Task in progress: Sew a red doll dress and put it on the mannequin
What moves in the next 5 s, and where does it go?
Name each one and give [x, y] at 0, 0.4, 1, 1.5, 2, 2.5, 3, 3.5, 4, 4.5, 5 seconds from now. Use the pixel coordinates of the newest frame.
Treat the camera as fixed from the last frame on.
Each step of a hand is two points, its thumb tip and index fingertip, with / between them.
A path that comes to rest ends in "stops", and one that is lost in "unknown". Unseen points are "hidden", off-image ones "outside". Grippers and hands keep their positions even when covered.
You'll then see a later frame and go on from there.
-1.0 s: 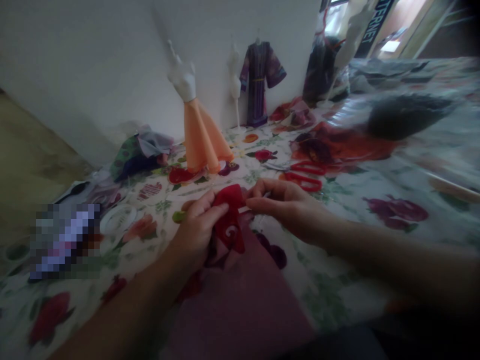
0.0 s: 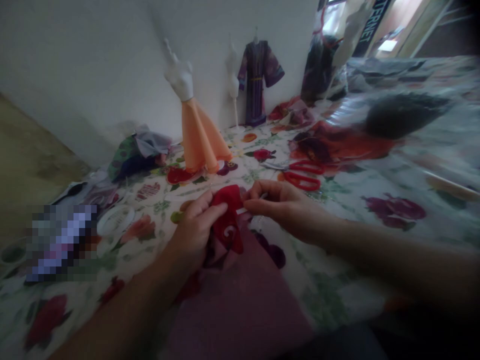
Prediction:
left hand: [232, 203]/[231, 197] [240, 204]/[235, 193] [242, 212]/[235, 188] [246, 207]/[240, 196] [249, 214]/[238, 194] [248, 214]/[237, 193] [242, 216]/[232, 188] [243, 209]/[232, 188] [246, 214]/[239, 207] [248, 219]/[239, 211] [247, 212]/[241, 208]
right hand: [241, 203]/[255, 206] [240, 205]/[254, 206] [241, 200]/[256, 204] [244, 200]/[252, 211] [244, 207]/[256, 212] [245, 198]/[251, 212] [252, 175]/[250, 184] [249, 198]/[254, 196] [247, 198]/[251, 198] [248, 195]/[252, 197] [250, 203]/[247, 199]

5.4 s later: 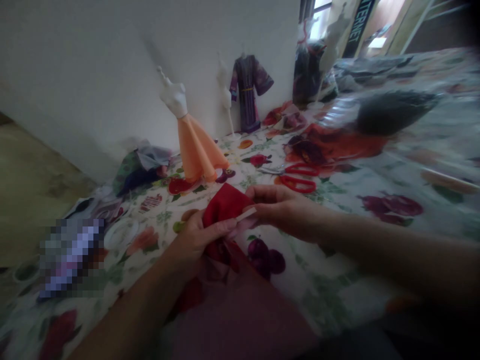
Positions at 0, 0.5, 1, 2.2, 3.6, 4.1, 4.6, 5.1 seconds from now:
red and pink fabric doll dress: [227, 256] [227, 257] [227, 258] [225, 261] [222, 263] stops
left hand: [242, 218]/[237, 212] [239, 216]/[236, 211] [243, 214]/[241, 207] [239, 213]/[224, 226] [242, 213]/[235, 213] [240, 212]/[231, 222] [242, 214]/[236, 217] [237, 212]/[236, 215]
right hand: [244, 211]/[245, 207] [242, 214]/[243, 208] [245, 213]/[248, 207] [242, 211]/[249, 209] [241, 210]/[244, 213] [239, 213]/[243, 217] [236, 220]/[240, 223] [237, 220]/[237, 223]

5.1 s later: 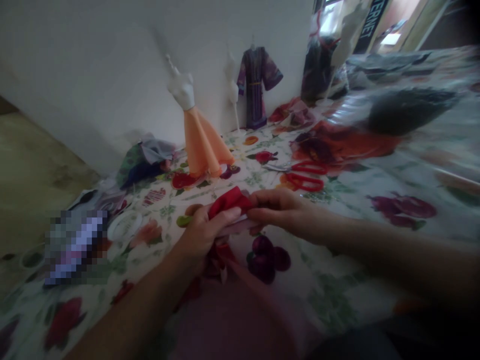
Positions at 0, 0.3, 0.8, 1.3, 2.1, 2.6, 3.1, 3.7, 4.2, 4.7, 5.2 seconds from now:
red and pink fabric doll dress: [227, 259] [227, 260] [229, 254] [229, 253] [235, 256] [229, 251] [231, 251] [230, 252] [229, 256] [231, 249] [234, 255]
left hand: [244, 207]/[242, 211] [247, 217]/[243, 216] [237, 211]/[232, 213] [236, 214]/[229, 220] [249, 218]/[238, 225] [237, 210]/[225, 220] [241, 210]/[229, 217] [237, 208]/[233, 214] [240, 215]/[237, 218] [230, 213]/[227, 219] [249, 219]/[242, 223]
right hand: [244, 215]/[244, 219] [247, 214]/[247, 218] [253, 199]/[252, 205] [256, 195]/[258, 203] [247, 224]/[243, 220] [252, 204]/[257, 208] [245, 210]/[249, 214] [246, 210]/[255, 217] [248, 212]/[255, 217] [258, 198]/[266, 204] [246, 213]/[241, 217]

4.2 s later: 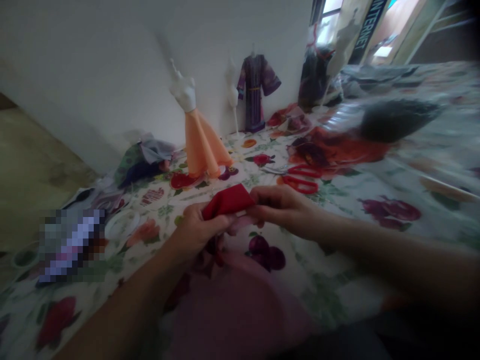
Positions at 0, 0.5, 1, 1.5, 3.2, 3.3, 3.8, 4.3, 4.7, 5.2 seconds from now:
left hand: [238, 215]/[235, 218] [228, 213]/[225, 219] [246, 219]/[239, 223] [236, 215]/[228, 220] [242, 217]/[236, 215] [246, 218]/[239, 218] [241, 213]/[234, 214] [231, 208]/[224, 209] [240, 218]/[234, 218] [229, 214]/[225, 212]
right hand: [246, 211]/[252, 217] [256, 198]/[262, 204] [244, 212]/[239, 216] [253, 209]/[255, 217] [245, 212]/[242, 214] [244, 220]/[237, 215] [250, 218]/[248, 219] [255, 202]/[253, 203] [246, 218]/[244, 219] [253, 202]/[259, 209]

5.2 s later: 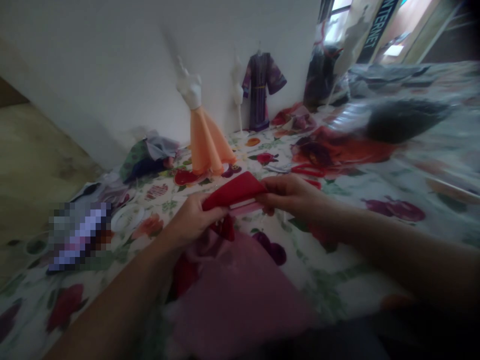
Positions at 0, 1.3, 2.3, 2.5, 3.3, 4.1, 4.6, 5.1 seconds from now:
red and pink fabric doll dress: [232, 246] [235, 254] stops
left hand: [232, 210]/[228, 208] [244, 219]/[240, 218] [244, 219]/[239, 216] [244, 222]/[238, 220] [242, 224]/[238, 223] stops
right hand: [256, 199]/[261, 205] [249, 223]/[253, 224] [250, 223]/[250, 225] stops

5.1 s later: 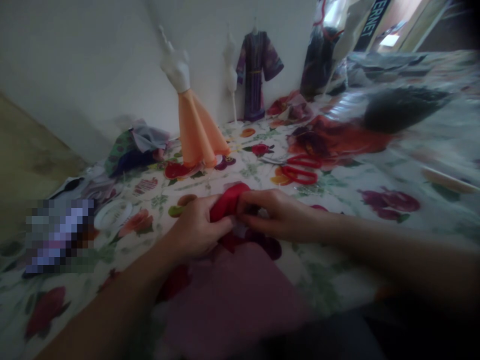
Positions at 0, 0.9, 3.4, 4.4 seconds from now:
red and pink fabric doll dress: [229, 252] [229, 252] hidden [224, 239]
right hand: [245, 220]/[245, 223] [245, 220]/[246, 222] [464, 67]/[469, 63] [247, 192]/[234, 174]

